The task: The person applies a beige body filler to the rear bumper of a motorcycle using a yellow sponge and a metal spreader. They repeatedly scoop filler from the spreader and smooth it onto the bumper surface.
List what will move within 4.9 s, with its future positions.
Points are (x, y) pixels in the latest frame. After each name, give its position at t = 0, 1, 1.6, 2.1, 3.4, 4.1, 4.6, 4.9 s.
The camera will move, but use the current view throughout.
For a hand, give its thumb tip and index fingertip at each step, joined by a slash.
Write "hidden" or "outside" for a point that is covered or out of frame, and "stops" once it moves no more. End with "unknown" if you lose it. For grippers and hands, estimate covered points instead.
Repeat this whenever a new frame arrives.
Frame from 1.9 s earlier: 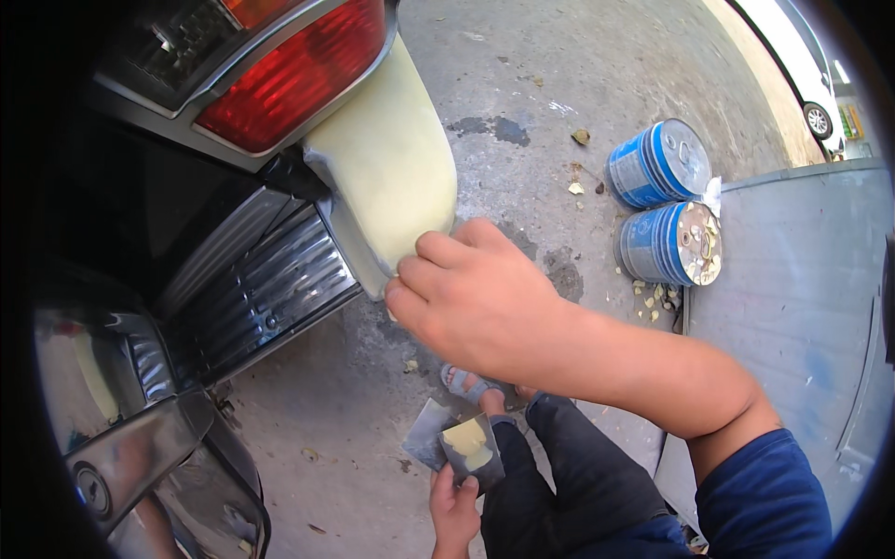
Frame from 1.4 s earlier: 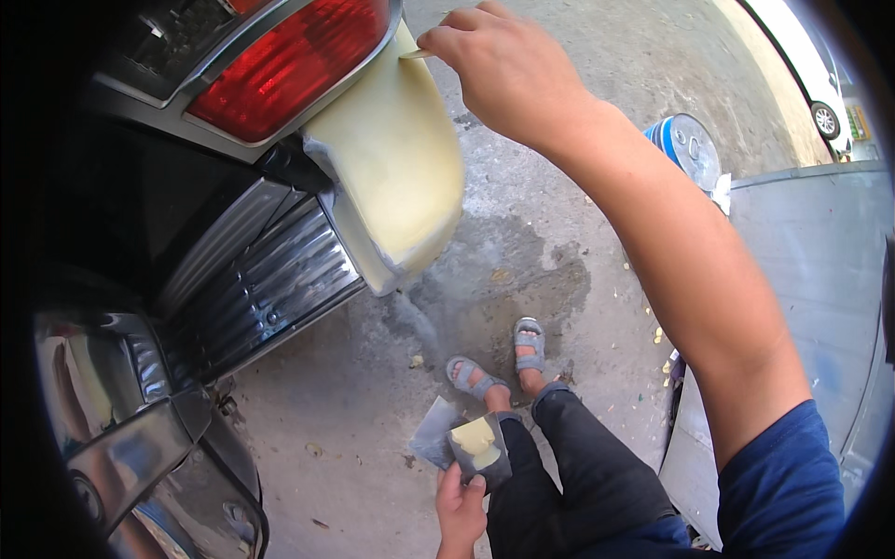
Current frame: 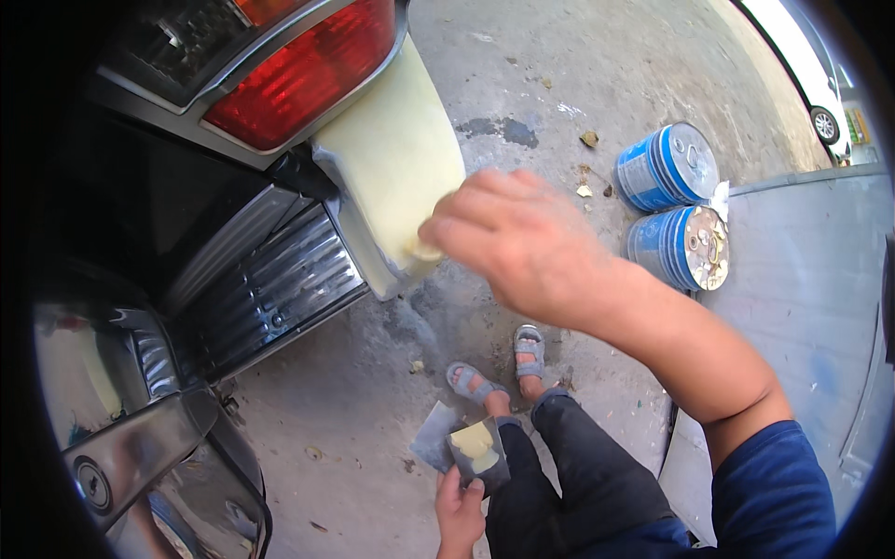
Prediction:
yellow flexible spreader: (425, 246) (397, 271) (451, 201) (388, 310) (399, 318) hidden hidden hidden
metal spreader plates with filler: (463, 446) (462, 445) (455, 451) (438, 454) (412, 445) (431, 452) stops
left hand: (478, 481)/(469, 454) (479, 481)/(469, 454) (473, 487)/(463, 460) (456, 485)/(442, 458) (434, 476)/(412, 445) (453, 484)/(436, 456) (450, 485)/(434, 457) (451, 490)/(434, 463)
right hand: (468, 255)/(449, 240) (421, 311)/(415, 291) (478, 238)/(463, 201) (421, 330)/(404, 298) (431, 336)/(413, 308) (381, 271)/(384, 260) (394, 218)/(389, 208) (382, 285)/(384, 273)

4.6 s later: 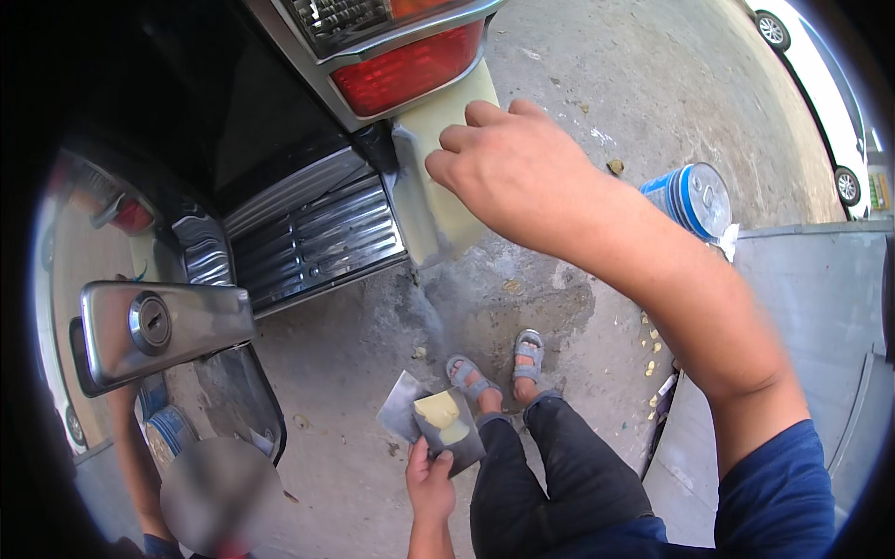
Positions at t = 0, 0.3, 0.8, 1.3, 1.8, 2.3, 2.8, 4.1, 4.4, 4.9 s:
yellow flexible spreader: hidden hidden (538, 239) (521, 318) (512, 369) (582, 135) (499, 54) (514, 77) (516, 146) (503, 54)
metal spreader plates with filler: (432, 421) (433, 426) (424, 426) (416, 415) (429, 369) (426, 414) (480, 403) (490, 400) stops
left hand: (448, 454)/(436, 426) (449, 459)/(436, 431) (440, 462)/(424, 428) (430, 455)/(412, 415) (444, 424)/(436, 381) (440, 462)/(429, 422) (498, 440)/(484, 412) (503, 441)/(493, 407) (505, 441)/(495, 408) unknown
right hand: (466, 187)/(461, 178) (439, 244)/(440, 234) (553, 265)/(545, 235) (535, 337)/(527, 315) (525, 412)/(504, 399) (598, 145)/(584, 125) (521, 64)/(500, 61) (541, 96)/(516, 79) (544, 167)/(532, 161) (523, 65)/(510, 61)

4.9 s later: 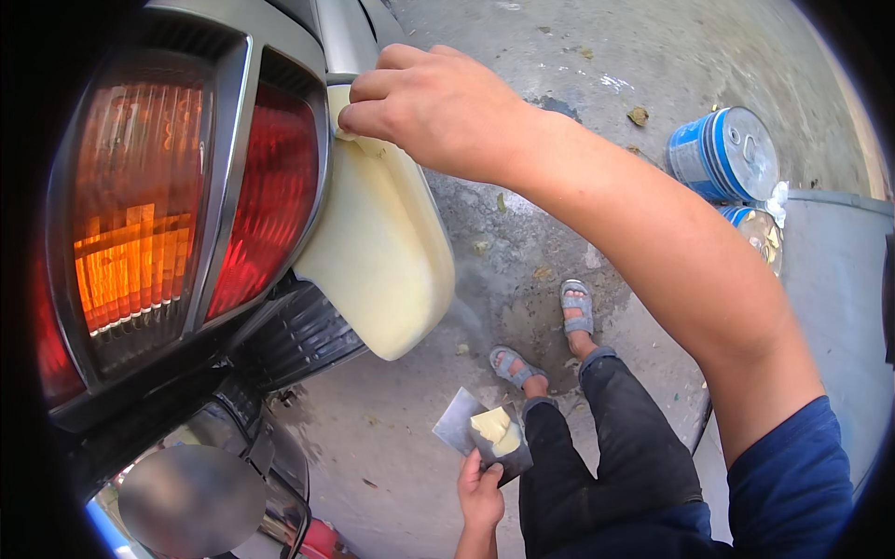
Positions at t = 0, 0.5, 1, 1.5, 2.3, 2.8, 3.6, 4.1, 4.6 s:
yellow flexible spreader: (348, 131) (345, 155) (343, 179) (347, 133) (417, 330) (479, 384) (484, 447) (472, 449) (464, 181)
metal spreader plates with filler: (482, 435) (484, 435) (484, 437) (486, 434) (444, 443) (385, 436) (388, 426) (365, 438) (430, 441)
right hand: (378, 131)/(366, 129) (380, 231)/(379, 227) (371, 170)/(360, 170) (395, 115)/(349, 122) (458, 347)/(424, 331) (483, 391)/(470, 361) (489, 456)/(473, 437) (498, 469)/(475, 462) (481, 193)/(455, 174)

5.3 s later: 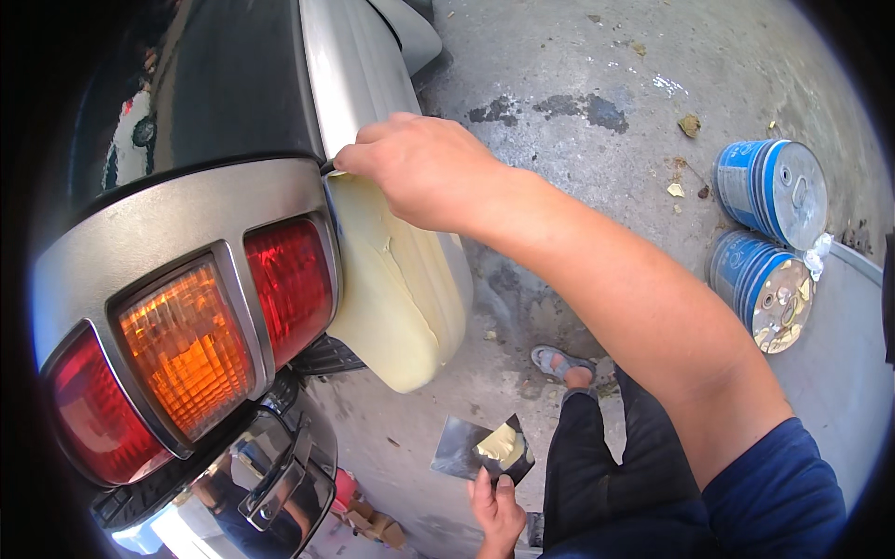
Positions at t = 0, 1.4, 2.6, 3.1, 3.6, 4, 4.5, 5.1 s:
yellow flexible spreader: (337, 170) (341, 205) (356, 178) (338, 211) (394, 326) (379, 187) (355, 212) (424, 347)
left hand: (505, 479)/(495, 458) (498, 473)/(489, 454) (498, 473)/(489, 455) (495, 471)/(487, 452) (492, 468)/(487, 447) (492, 465)/(489, 448) stops
right hand: (381, 174)/(357, 170) (373, 205)/(362, 203) (401, 180)/(366, 172) (376, 207)/(342, 206) (423, 335)/(400, 327) (404, 187)/(380, 184) (384, 206)/(358, 207) (448, 337)/(420, 334)

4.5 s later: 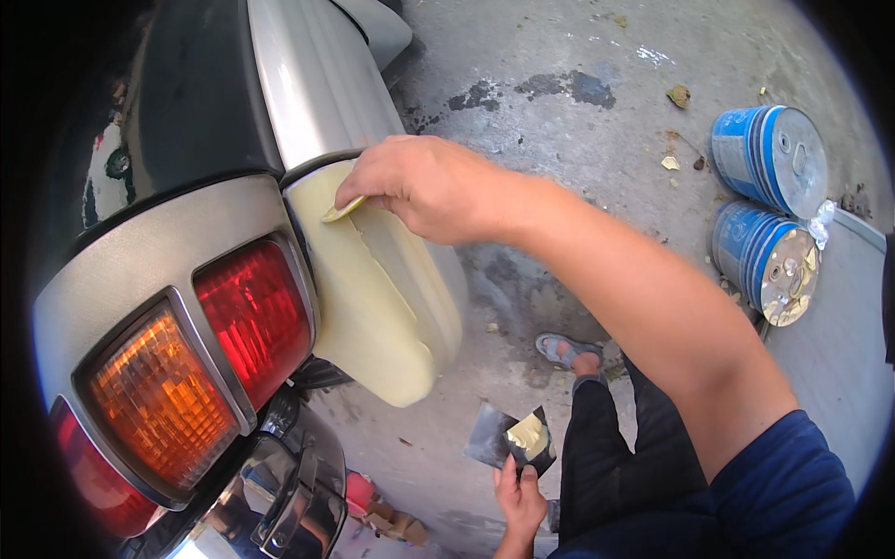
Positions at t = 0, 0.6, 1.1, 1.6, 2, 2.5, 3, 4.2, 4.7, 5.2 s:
yellow flexible spreader: (344, 208) (444, 360) (334, 162) (343, 193) (333, 156) (377, 274) (432, 352) (491, 458) (506, 408) (358, 146)
metal spreader plates with filler: (510, 440) (508, 437) (508, 434) (506, 426) (505, 427) (502, 431) (492, 439) (433, 436) (446, 461) (467, 468)
left hand: (530, 468)/(523, 451) (524, 465)/(518, 447) (528, 462)/(520, 446) (526, 455)/(519, 436) (525, 455)/(518, 436) (518, 458)/(512, 441) (504, 466)/(501, 451) (448, 468)/(426, 434) (450, 486)/(430, 452) (467, 493)/(450, 463)
right hand: (379, 198)/(346, 203) (470, 345)/(438, 345) (361, 159)/(334, 155) (372, 190)/(346, 190) (358, 153)/(332, 150) (405, 271)/(378, 268) (462, 350)/(434, 348) (510, 460)/(489, 462) (536, 397)/(504, 399) (380, 149)/(357, 137)

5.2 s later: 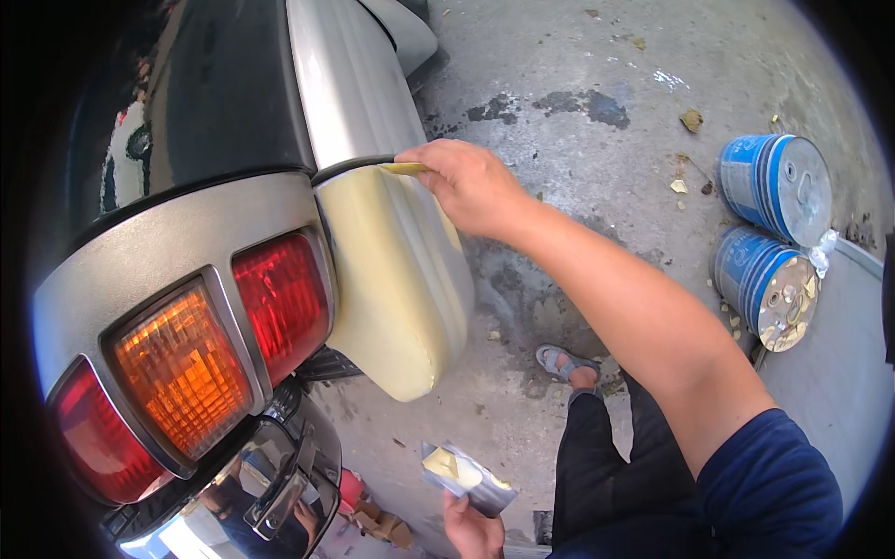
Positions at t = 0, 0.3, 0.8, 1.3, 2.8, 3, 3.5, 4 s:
yellow flexible spreader: (406, 168) (381, 163) (379, 251) (432, 379) (486, 387) (470, 366) (461, 382) (422, 396)
metal spreader plates with filler: (467, 478) (468, 475) (466, 473) (441, 466) (367, 449) (376, 444) (369, 438) hidden
left hand: (464, 501)/(452, 472) (465, 499)/(452, 469) (462, 495)/(453, 463) (436, 486)/(430, 456) (382, 470)/(368, 449) (385, 467)/(377, 447) (377, 460)/(370, 438) unknown
right hand: (425, 173)/(405, 159) (407, 168)/(384, 156) (429, 244)/(383, 248) (463, 388)/(441, 378) (495, 395)/(482, 385) (483, 372)/(469, 364) (471, 388)/(461, 381) (439, 405)/(427, 398)

